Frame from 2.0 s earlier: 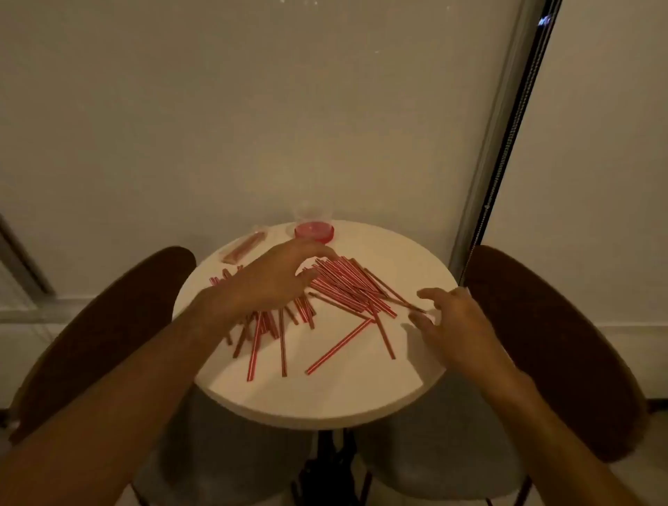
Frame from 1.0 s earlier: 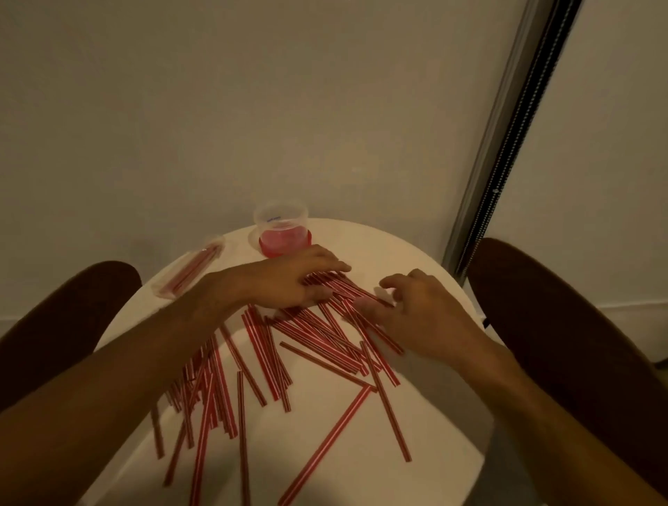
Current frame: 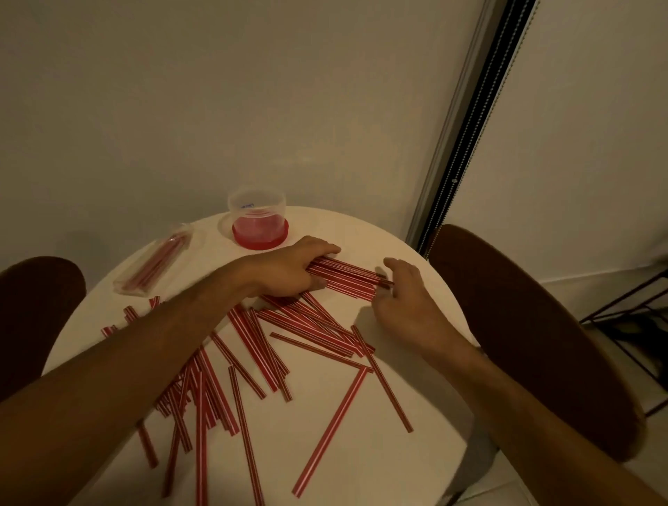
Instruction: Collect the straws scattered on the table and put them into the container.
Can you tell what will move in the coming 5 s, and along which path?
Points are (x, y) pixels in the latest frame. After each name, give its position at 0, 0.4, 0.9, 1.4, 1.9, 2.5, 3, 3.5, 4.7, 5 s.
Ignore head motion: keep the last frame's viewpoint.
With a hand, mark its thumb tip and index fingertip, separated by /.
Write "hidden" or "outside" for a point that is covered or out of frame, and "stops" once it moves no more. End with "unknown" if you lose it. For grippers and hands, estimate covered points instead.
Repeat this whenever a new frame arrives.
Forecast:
bunch of red striped straws: (348, 278) (345, 274) (340, 271) (336, 265) (327, 263) (319, 250) (311, 205) (281, 104) (250, 181) (252, 188)
left hand: (328, 280)/(342, 248) (337, 276)/(349, 244) (337, 273)/(343, 257) (326, 270)/(332, 255) (317, 269)/(321, 260) (304, 258)/(315, 252) (247, 200)/(222, 178) (281, 228)/(227, 182) (282, 233)/(250, 205) (280, 234)/(250, 206)
right hand: (373, 289)/(382, 255) (358, 276)/(365, 236) (345, 275)/(344, 260) (333, 270)/(339, 258) (332, 272)/(337, 262) (326, 261)/(324, 252) (293, 210)/(319, 234) (254, 67)/(275, 123) (254, 99)/(236, 156) (243, 148)/(233, 158)

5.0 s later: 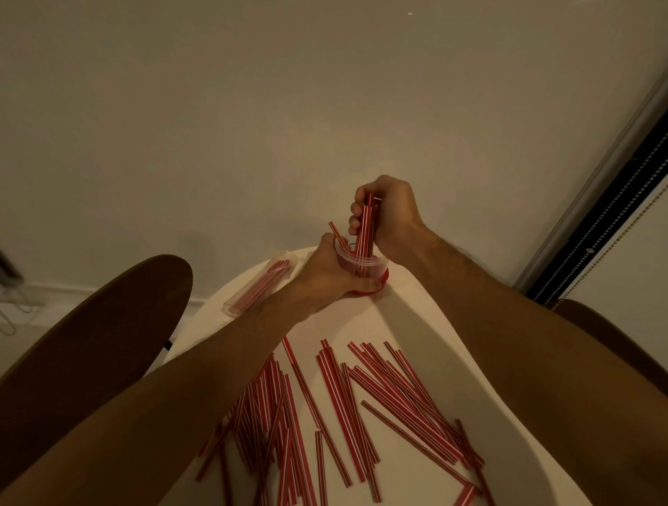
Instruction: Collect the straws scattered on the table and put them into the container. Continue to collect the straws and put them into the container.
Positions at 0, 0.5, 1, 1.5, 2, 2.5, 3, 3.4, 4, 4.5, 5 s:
bunch of red striped straws: (410, 401) (410, 401) (410, 401) (410, 401) (425, 403) (438, 401) (438, 385) (430, 382) (424, 373) (417, 373) (415, 350)
left hand: (386, 286)/(357, 247) (389, 285)/(358, 245) (375, 300)/(334, 244) (398, 369)/(400, 314) (419, 428)/(453, 359) (424, 409)/(449, 330) (408, 388)/(445, 342) (428, 386)/(437, 368) (411, 381)/(423, 371) (403, 379)/(414, 376) (396, 356)/(406, 365)
right hand: (365, 191)/(355, 201) (375, 185)/(359, 179) (414, 202)/(408, 192) (469, 499)/(482, 485) (513, 439)/(504, 421) (496, 435)/(501, 385) (475, 439)/(467, 369) (443, 393)/(441, 371) (438, 392)/(437, 379) (444, 395)/(434, 382) (436, 375)/(429, 362)

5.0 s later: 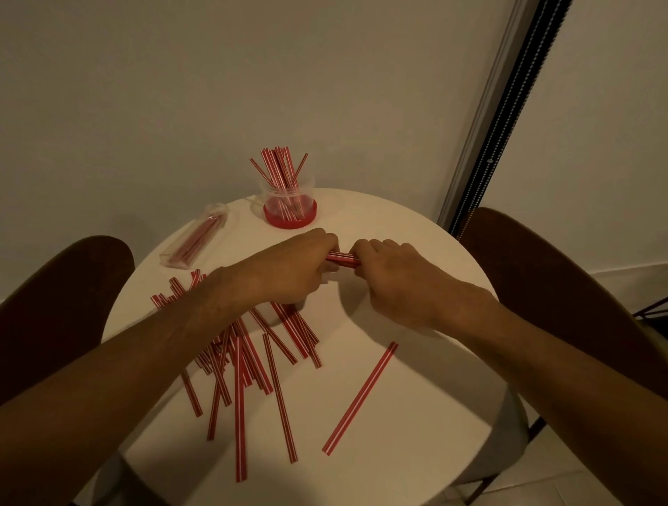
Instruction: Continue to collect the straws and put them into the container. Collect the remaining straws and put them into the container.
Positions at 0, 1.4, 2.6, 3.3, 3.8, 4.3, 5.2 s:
bunch of red striped straws: (343, 260) (309, 104) (291, 162) (293, 163) (297, 172) hidden hidden
left hand: (326, 265)/(333, 268) (278, 204)/(251, 176) (312, 212)/(283, 185) (309, 212)/(280, 185) (307, 220)/(279, 187) (305, 222)/(260, 182) (274, 326)/(303, 285)
right hand: (359, 271)/(353, 263) (277, 73)/(304, 105) (288, 109)/(276, 139) (284, 81)/(278, 132) (299, 93)/(285, 115) (335, 130)/(330, 136) (356, 396)/(338, 378)

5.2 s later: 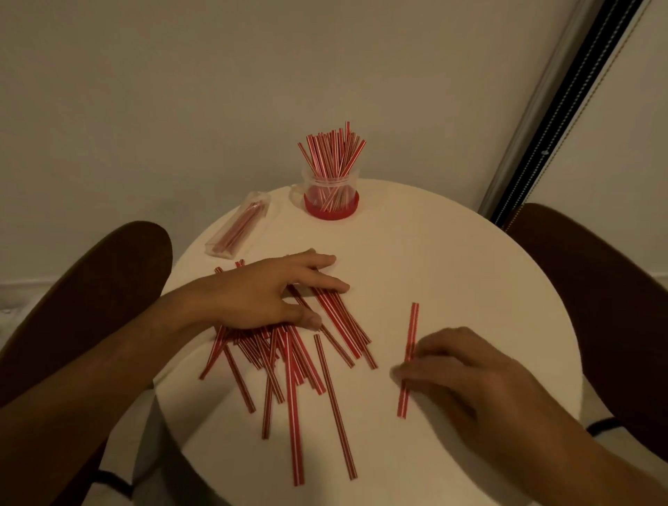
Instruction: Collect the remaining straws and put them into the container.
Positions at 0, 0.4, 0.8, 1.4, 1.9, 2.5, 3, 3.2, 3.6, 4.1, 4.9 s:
bunch of red striped straws: (340, 317) (369, 314) (363, 307) (370, 311) (373, 292) (373, 286) (369, 289) (371, 289) (371, 290) (356, 250) (356, 99)
left hand: (324, 321)/(352, 280) (366, 321)/(389, 266) (329, 282)/(351, 243) (357, 300)/(371, 283) (359, 292)/(367, 284) (362, 287)/(369, 272) (350, 289)/(363, 273) (350, 295)/(364, 277) (349, 296)/(366, 282) (342, 263)/(356, 255) (366, 199)/(298, 154)
right hand: (415, 402)/(394, 381) (394, 306)/(360, 279) (380, 368)/(394, 289) (367, 324)/(369, 292) (402, 294)/(384, 281) (395, 284)/(384, 273) (383, 290)/(382, 283) (384, 291)/(384, 286) (387, 291)/(379, 288) (371, 263)/(361, 253) (334, 46)/(353, 89)

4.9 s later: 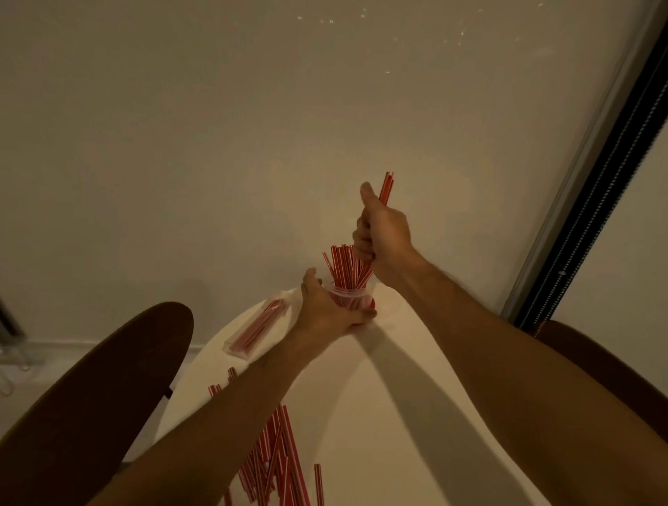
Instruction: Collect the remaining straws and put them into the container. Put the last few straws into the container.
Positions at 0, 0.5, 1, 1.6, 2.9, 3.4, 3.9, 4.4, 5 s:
bunch of red striped straws: (377, 225) (341, 250) (335, 266) hidden hidden hidden hidden hidden hidden
bunch of red striped straws: (286, 456) (286, 456) (286, 456) (286, 456) (319, 430) (330, 415) (334, 412) (329, 404) (343, 394)
left hand: (381, 313)/(322, 262) (373, 310)/(338, 277) (374, 312)/(338, 279) (353, 335)/(316, 282) (273, 407)/(306, 400) (281, 392)/(310, 378) (279, 393)/(312, 385) (268, 383)/(309, 368) (289, 387)/(321, 369)
right hand: (361, 189)/(374, 223) (317, 219)/(328, 250) (318, 214)/(318, 232) (353, 221)/(347, 223) (316, 501)/(331, 426) (349, 487)/(362, 417) (396, 503)/(389, 492) outside/(323, 472) (335, 471)/(358, 455)

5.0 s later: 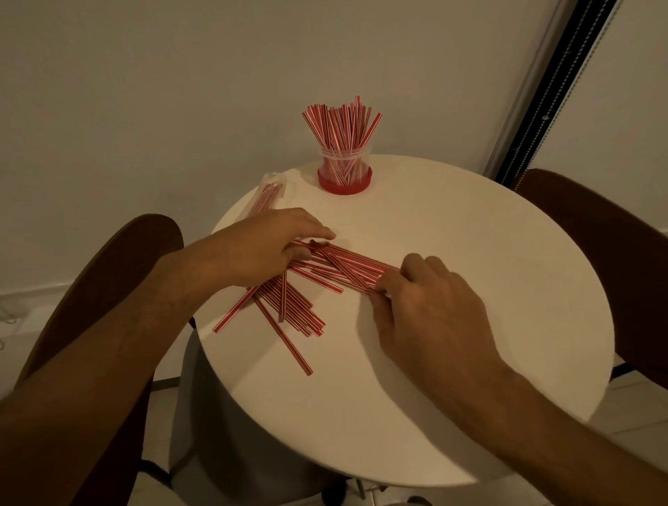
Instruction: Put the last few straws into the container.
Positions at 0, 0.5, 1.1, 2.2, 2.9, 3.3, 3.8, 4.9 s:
bunch of red striped straws: (350, 268) (363, 262) (366, 254) (364, 246) (364, 236) (358, 239) (358, 223) (328, 152)
left hand: (311, 248)/(338, 228) (345, 267)/(356, 244) (320, 254)/(340, 227) (361, 245)/(363, 235) (353, 244)/(359, 236) (346, 249)/(356, 241) (346, 232)/(354, 227) (321, 34)/(356, 97)
right hand: (374, 300)/(390, 287) (370, 272)/(383, 249) (433, 285)/(413, 242) (370, 249)/(376, 236) (379, 251)/(380, 237) (375, 249)/(375, 239) (398, 231)/(381, 225) (319, 156)/(322, 173)

